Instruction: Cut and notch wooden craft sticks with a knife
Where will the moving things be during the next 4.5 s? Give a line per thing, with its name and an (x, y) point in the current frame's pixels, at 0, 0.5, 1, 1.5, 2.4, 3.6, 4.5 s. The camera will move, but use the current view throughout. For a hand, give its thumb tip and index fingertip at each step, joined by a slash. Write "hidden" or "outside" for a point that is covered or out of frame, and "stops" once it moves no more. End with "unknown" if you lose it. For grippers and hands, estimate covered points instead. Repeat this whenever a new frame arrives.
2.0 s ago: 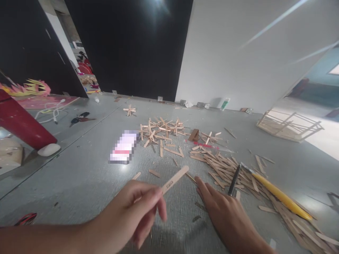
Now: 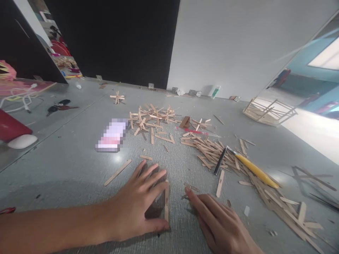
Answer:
wooden craft stick with pencil marks: (167, 203) (170, 196) (172, 204) (158, 180) (160, 192) stops
yellow pencil: (194, 204) (194, 200) (190, 189) stops
yellow utility knife: (255, 169) (255, 169) (255, 169) (279, 164) (193, 198) (192, 198) (192, 201)
left hand: (169, 230)/(171, 187) (157, 187)/(163, 189) (157, 190)/(163, 201) (154, 185)/(154, 187) (157, 195)/(145, 200) (154, 192)/(146, 203) (156, 192)/(146, 200)
right hand: (201, 214)/(186, 193) (206, 209)/(191, 193) (212, 182)/(206, 168) (269, 164)/(267, 173) (187, 202)/(179, 203) (185, 203)/(176, 198) (187, 200)/(179, 196)

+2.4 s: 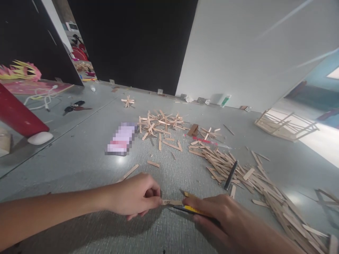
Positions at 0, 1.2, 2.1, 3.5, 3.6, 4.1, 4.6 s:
wooden craft stick with pencil marks: (167, 202) (167, 204) (168, 205) (168, 205) (168, 205) (167, 204) (166, 194)
yellow utility knife: (204, 214) (202, 214) (201, 217) (203, 216) (203, 217) (213, 204) (237, 228)
left hand: (164, 206)/(152, 210) (161, 203)/(152, 213) (163, 202)/(152, 210) (163, 204)/(152, 211) (164, 204)/(151, 211) (165, 204)/(150, 209) (166, 196)/(156, 201)
right hand: (196, 217)/(188, 218) (194, 218)/(183, 211) (195, 214)/(186, 209) (194, 213)/(193, 215) (196, 215)/(195, 219) (213, 210)/(208, 200) (211, 219)/(217, 176)

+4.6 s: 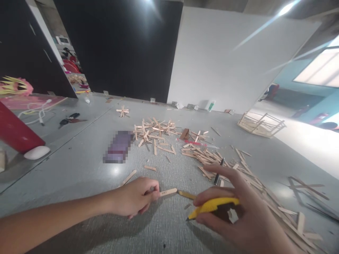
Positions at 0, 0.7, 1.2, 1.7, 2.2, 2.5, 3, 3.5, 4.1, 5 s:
wooden craft stick with pencil marks: (163, 193) (163, 188) (165, 191) (163, 193) (164, 195) (166, 202) (166, 198) stops
yellow utility knife: (215, 206) (205, 180) (203, 178) (207, 192) (212, 193) (213, 190) (206, 186) (201, 184) (201, 184) (202, 189)
left hand: (163, 195)/(154, 201) (161, 191)/(155, 196) (162, 192)/(153, 199) (164, 192)/(155, 201) (166, 203)/(155, 205) (164, 207)/(154, 205) (163, 201)/(154, 207) (163, 197)/(153, 208) stops
right hand: (199, 206)/(202, 171) (202, 173)/(188, 178) (202, 173)/(184, 168) (183, 190)/(184, 193) (182, 190)/(187, 200) (185, 185)/(188, 194) (176, 186)/(183, 200) (174, 185)/(180, 199) (173, 186)/(180, 199) (170, 195)/(179, 204)

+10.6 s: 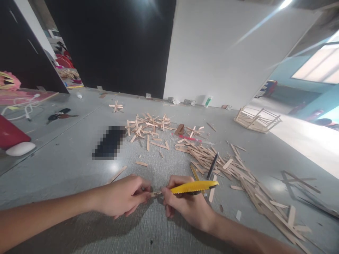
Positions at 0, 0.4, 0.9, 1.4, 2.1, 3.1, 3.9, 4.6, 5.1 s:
wooden craft stick with pencil marks: (155, 194) (156, 194) (155, 194) (155, 194) (155, 194) (155, 194) (156, 184) (152, 203) (149, 206)
yellow utility knife: (193, 188) (194, 185) (191, 182) (190, 181) (191, 187) (193, 186) (175, 222) (180, 221) (184, 221)
left hand: (156, 195)/(144, 206) (154, 196)/(144, 206) (155, 194)/(144, 207) (154, 194)/(143, 205) (154, 194)/(145, 205) (154, 193)/(141, 203) (152, 180)/(142, 194) (152, 187)/(131, 196) (154, 194)/(133, 199)
right hand: (158, 196)/(168, 203) (160, 191)/(169, 200) (162, 186)/(166, 200) (161, 184)/(166, 197) (156, 195)/(167, 201) (160, 188)/(170, 200) (161, 221)/(162, 201) (182, 238)/(162, 210) (161, 212)/(157, 207)

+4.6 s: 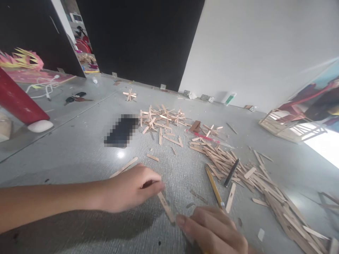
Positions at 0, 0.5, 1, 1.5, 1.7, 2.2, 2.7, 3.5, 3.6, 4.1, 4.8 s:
yellow utility knife: (197, 232) (202, 233) (207, 227) (208, 224) (208, 222) (209, 217) stops
left hand: (166, 186)/(143, 192) (168, 194)/(144, 195) (164, 188)/(143, 196) (161, 187)/(144, 197) (162, 187)/(143, 197) (164, 187)/(146, 195) (161, 192)/(147, 199) (164, 195)/(145, 197) stops
right hand: outside/(180, 218) (174, 215)/(170, 209) (170, 212)/(166, 209) (170, 212)/(167, 206) (171, 208)/(168, 203) (171, 203)/(168, 199) (174, 204)/(169, 202) (174, 207)/(169, 200) (174, 207)/(168, 200) (172, 207)/(167, 200) (172, 209)/(166, 199)

